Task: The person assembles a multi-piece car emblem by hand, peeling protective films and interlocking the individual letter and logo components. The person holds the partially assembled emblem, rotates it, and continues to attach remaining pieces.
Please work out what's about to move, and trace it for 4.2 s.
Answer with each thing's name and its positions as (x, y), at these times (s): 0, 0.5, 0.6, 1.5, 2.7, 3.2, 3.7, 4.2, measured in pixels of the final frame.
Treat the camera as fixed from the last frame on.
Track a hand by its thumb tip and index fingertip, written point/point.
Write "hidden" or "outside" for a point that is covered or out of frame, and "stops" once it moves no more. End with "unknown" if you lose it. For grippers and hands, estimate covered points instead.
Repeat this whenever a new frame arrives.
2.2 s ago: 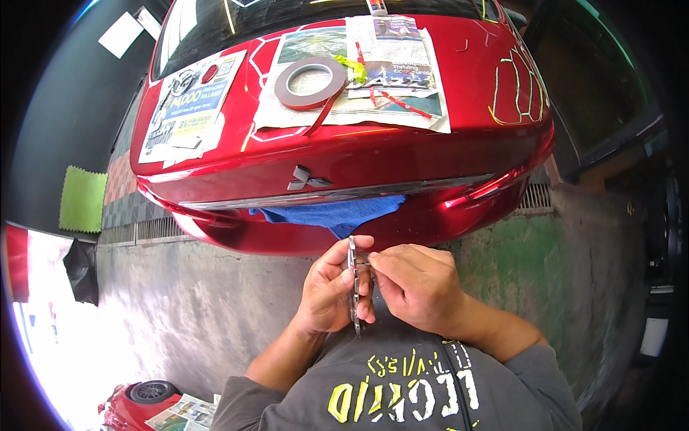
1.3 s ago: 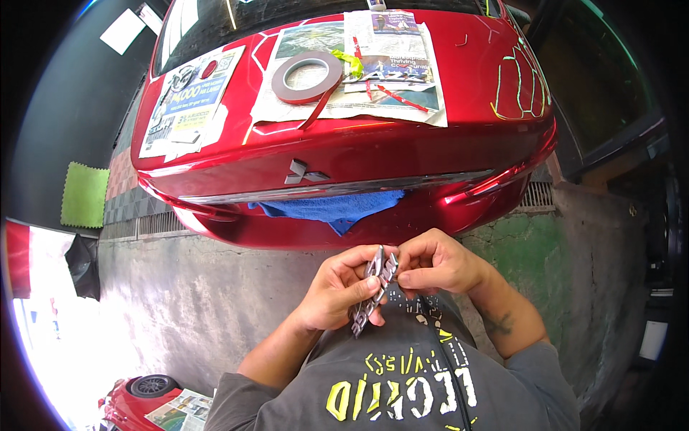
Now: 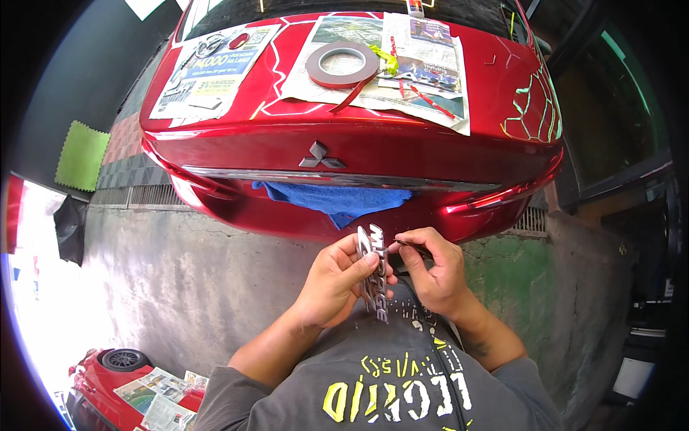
chrome Mirage G4 emblem: (372, 274) (375, 276) (368, 276) (354, 271) (366, 268) (369, 271) (370, 280) (377, 284)
slim metal utility knife: (396, 246) (401, 250) (398, 250) (382, 246) (419, 230) (407, 251) (406, 254) (414, 257)
left hand: (374, 252)/(380, 244) (375, 256)/(386, 236) (367, 253)/(383, 225) (357, 252)/(381, 223) (369, 250)/(371, 239) (374, 247)/(382, 244) (375, 255)/(385, 255) (381, 259)/(391, 259)
right hand: (406, 247)/(402, 238) (409, 255)/(408, 239) (409, 257)/(408, 242) (403, 259)/(395, 242) (417, 238)/(420, 228) (403, 253)/(404, 247) (399, 255)/(401, 248) (403, 259)/(406, 254)

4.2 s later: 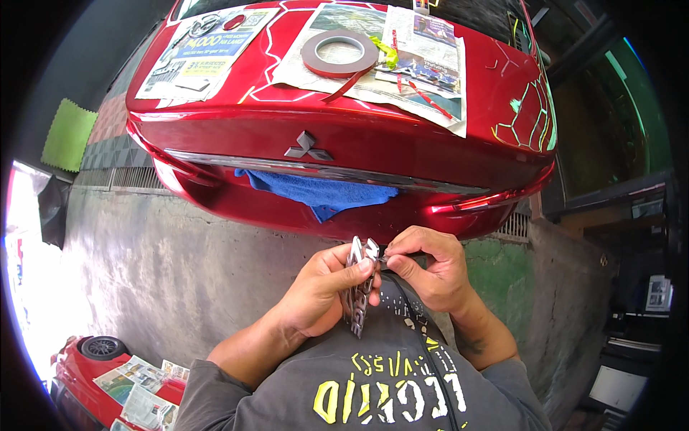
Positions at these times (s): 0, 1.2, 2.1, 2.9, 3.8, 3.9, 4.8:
slim metal utility knife: (401, 260) (411, 267) (404, 255) (400, 254) (386, 271) (395, 263) (392, 254)
left hand: (366, 260)/(376, 260) (376, 269)/(383, 269) (367, 258)/(377, 262) (367, 255)/(376, 261) (364, 258)/(370, 264) (359, 254)/(365, 263) (352, 253)/(363, 260)
right hand: (389, 261)/(392, 255) (399, 270)/(402, 265) (395, 256)/(398, 253) (389, 254)/(392, 250) (394, 264)/(395, 270) (398, 257)/(399, 259) (381, 255)/(389, 250)

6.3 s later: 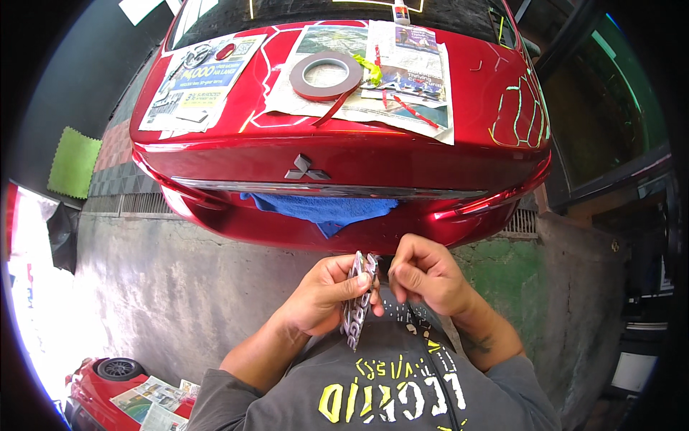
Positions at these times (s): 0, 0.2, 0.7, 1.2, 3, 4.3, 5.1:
chrome Mirage G4 emblem: (358, 300) (361, 298) (359, 288) (360, 296) (347, 298) stops
slim metal utility knife: (394, 276) (406, 271) (430, 239) (391, 255) (372, 265) (366, 259) (381, 267)
left hand: (365, 276)/(373, 278) (370, 276)/(379, 273) (368, 266)/(372, 265) (372, 274)/(374, 269) (350, 271)/(363, 268) (342, 263)/(356, 265) (346, 270)/(353, 276)
right hand: (396, 273)/(399, 275) (388, 278)/(386, 265) (413, 249)/(410, 254) (381, 261)/(385, 264) (369, 268)/(366, 263) (367, 262)/(364, 254) (376, 268)/(374, 268)

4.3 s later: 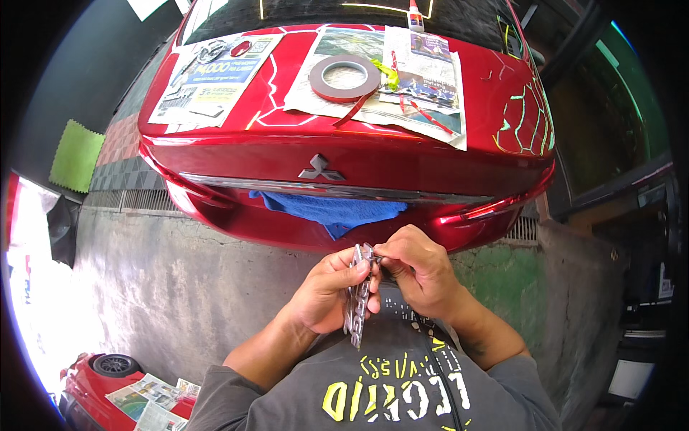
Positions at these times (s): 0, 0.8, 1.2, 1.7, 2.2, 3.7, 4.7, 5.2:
chrome Mirage G4 emblem: (358, 295) (359, 297) (365, 291) (366, 285) (345, 299) (295, 181) (205, 198) (236, 216)
slim metal utility knife: (383, 259) (398, 266) (409, 263) (414, 261) (400, 263) (350, 181) (244, 222) (284, 232)
left hand: (360, 262)/(373, 264) (364, 268)/(370, 275) (376, 273)/(381, 267) (362, 265)/(372, 258) (331, 274)/(346, 266) (301, 180)/(302, 181) (207, 192)/(216, 191) (239, 212)/(249, 211)
right hand: (384, 261)/(382, 253) (393, 267)/(390, 267) (389, 269)/(392, 270) (383, 260)/(381, 247) (368, 271)/(367, 266) (347, 181)/(342, 168) (241, 223)/(244, 193) (279, 247)/(282, 197)

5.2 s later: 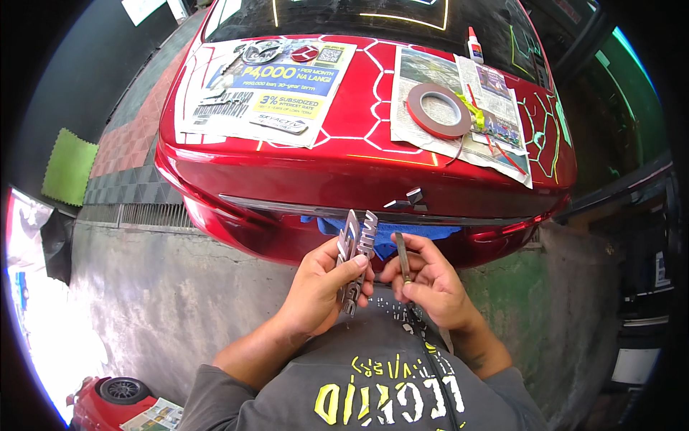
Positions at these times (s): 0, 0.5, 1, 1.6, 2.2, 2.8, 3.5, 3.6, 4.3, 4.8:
chrome Mirage G4 emblem: (354, 259) (384, 260) (375, 264) (378, 271) (378, 265) (380, 268) (387, 279) stops
slim metal utility knife: (406, 272) (428, 278) (434, 264) (401, 267) (400, 261) (402, 263) (404, 266) stops
left hand: (362, 255)/(367, 252) (390, 256)/(394, 254) (381, 261)/(385, 259) (383, 267)/(388, 266) (384, 260)/(391, 260) (386, 263)/(392, 263) (396, 275)/(400, 280) (395, 276)/(399, 280) (386, 267)/(393, 274) (389, 268)/(396, 275)
right hand: (404, 287)/(397, 235) (432, 293)/(420, 241) (433, 273)/(424, 242) (402, 269)/(406, 258) (401, 265)/(403, 254) (403, 267)/(405, 255) (409, 278)/(407, 268) (409, 278)/(407, 268) (407, 268)/(410, 261) (407, 267)/(411, 259)

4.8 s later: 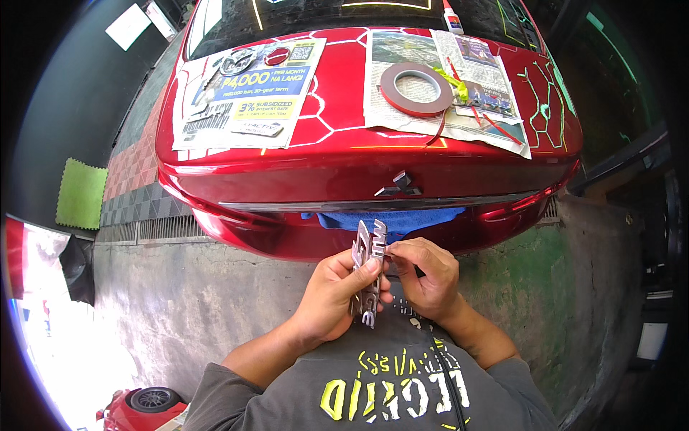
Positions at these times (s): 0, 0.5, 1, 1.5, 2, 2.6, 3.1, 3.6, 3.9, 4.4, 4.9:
chrome Mirage G4 emblem: (369, 272) (372, 276) (372, 276) (373, 276) (372, 279) (372, 270) (375, 274) (387, 290) (385, 276) (386, 271) (375, 267)
slim metal utility knife: (394, 256) (395, 261) (396, 263) (396, 261) (395, 266) (398, 262) (399, 262) (414, 262) (422, 261) (423, 252) (464, 265)
left hand: (372, 259)/(382, 265) (375, 261)/(387, 270) (375, 264)/(385, 270) (376, 267)/(388, 268) (379, 273)/(388, 273) (379, 267)/(389, 265) (382, 268)/(392, 270) (396, 291)/(402, 292) (397, 276)/(400, 276) (396, 270)/(400, 267) (386, 264)/(389, 265)
right hand: (394, 256)/(396, 248) (394, 260)/(395, 250) (395, 260)/(394, 252) (398, 259)/(400, 253) (391, 265)/(390, 256) (392, 263)/(392, 255) (391, 262)/(392, 256) (407, 282)/(395, 286) (418, 279)/(403, 270) (405, 259)/(403, 259) (476, 247)/(478, 238)

